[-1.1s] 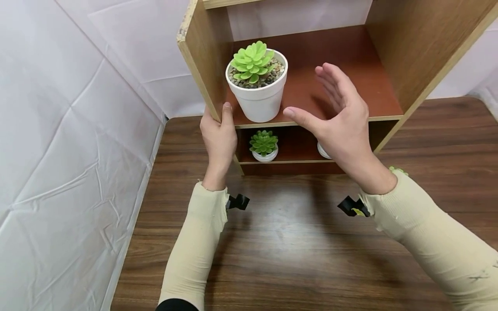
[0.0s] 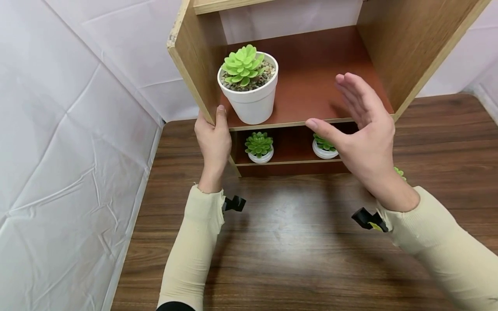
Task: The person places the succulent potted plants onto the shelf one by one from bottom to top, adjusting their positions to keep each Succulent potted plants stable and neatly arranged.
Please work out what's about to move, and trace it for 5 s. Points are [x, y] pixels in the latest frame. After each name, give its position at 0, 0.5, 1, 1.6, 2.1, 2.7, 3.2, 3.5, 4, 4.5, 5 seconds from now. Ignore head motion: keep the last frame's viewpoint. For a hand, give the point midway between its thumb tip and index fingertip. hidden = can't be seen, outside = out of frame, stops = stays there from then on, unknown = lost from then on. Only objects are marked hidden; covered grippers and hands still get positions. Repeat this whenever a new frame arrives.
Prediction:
right hand: [326, 102] [339, 110] [354, 121] [371, 126] [387, 131] [400, 143] [400, 149] [400, 153] [394, 158] [390, 162] [387, 165]

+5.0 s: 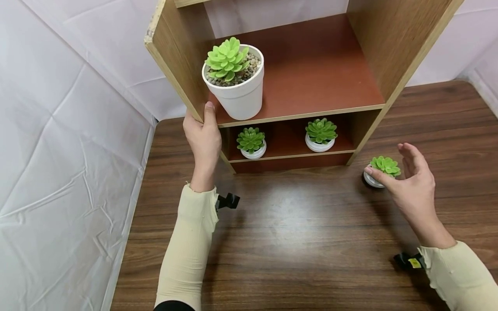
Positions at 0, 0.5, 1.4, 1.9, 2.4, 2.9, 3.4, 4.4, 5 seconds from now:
right hand: [381, 157] [380, 161] [379, 166] [377, 169] [376, 170] [375, 170] stops

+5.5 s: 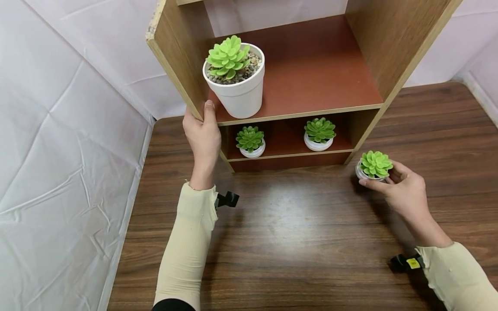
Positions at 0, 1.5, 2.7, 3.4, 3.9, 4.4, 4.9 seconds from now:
light green succulent in small round white pot: [373, 167] [373, 158] [371, 148] [369, 145] [370, 141] [367, 138] [363, 135]
right hand: [367, 169] [366, 161] [362, 153] [361, 149] [362, 148] [359, 146] [355, 144]

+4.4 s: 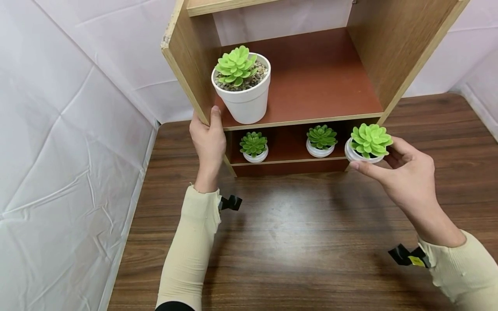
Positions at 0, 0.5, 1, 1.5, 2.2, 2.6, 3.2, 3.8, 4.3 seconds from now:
light green succulent in small round white pot: [367, 144] [364, 142] [362, 138] [360, 134] [361, 133] [359, 131] [357, 128] [351, 123] [352, 117]
right hand: [360, 152] [356, 150] [353, 146] [350, 142] [352, 139] [351, 137] [348, 136] [341, 132] [343, 126]

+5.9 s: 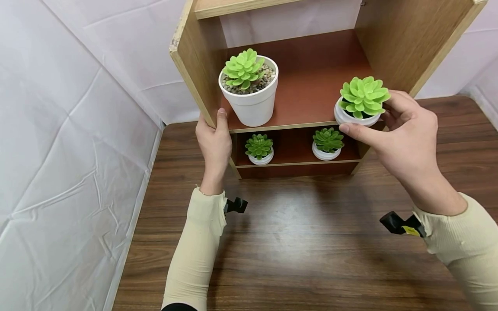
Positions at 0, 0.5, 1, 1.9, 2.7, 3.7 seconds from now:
light green succulent in small round white pot: [362, 103] [357, 100] [353, 99] [350, 94] stops
right hand: [350, 113] [346, 111] [343, 108] [341, 104] [340, 102] [345, 106]

